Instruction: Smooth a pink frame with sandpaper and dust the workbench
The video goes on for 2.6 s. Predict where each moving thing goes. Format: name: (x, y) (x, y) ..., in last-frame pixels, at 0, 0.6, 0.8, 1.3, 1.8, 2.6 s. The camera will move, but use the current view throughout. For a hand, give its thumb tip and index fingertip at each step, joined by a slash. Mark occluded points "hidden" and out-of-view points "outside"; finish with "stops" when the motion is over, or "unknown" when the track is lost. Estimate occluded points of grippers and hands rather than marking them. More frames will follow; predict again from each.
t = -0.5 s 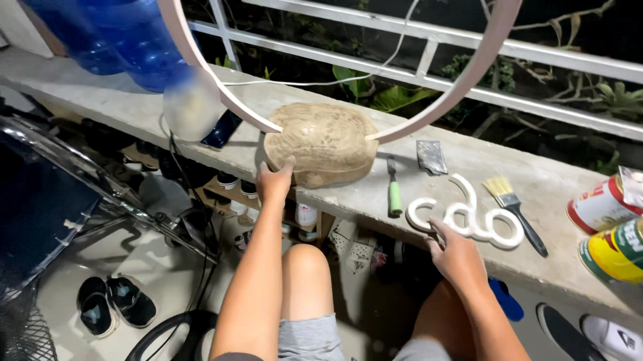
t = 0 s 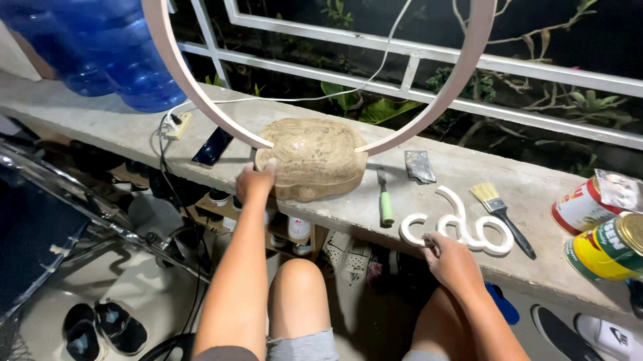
white cut-out letter sign: (457, 227) (463, 225) (463, 216) (464, 218) (421, 206) (396, 122)
pink ring frame on a wooden base: (312, 155) (312, 157) (315, 158) (331, 160) (320, 160) (327, 156)
left hand: (276, 164)/(254, 165) (278, 162)/(257, 158) (280, 167)/(259, 164) (340, 201)/(334, 189) (281, 168)/(270, 168) (290, 163)/(279, 177)
right hand: (426, 252)/(422, 240) (423, 250)/(429, 238) (420, 246)/(428, 235) (418, 245)/(425, 232) (390, 247)/(394, 231) (381, 165)/(380, 151)

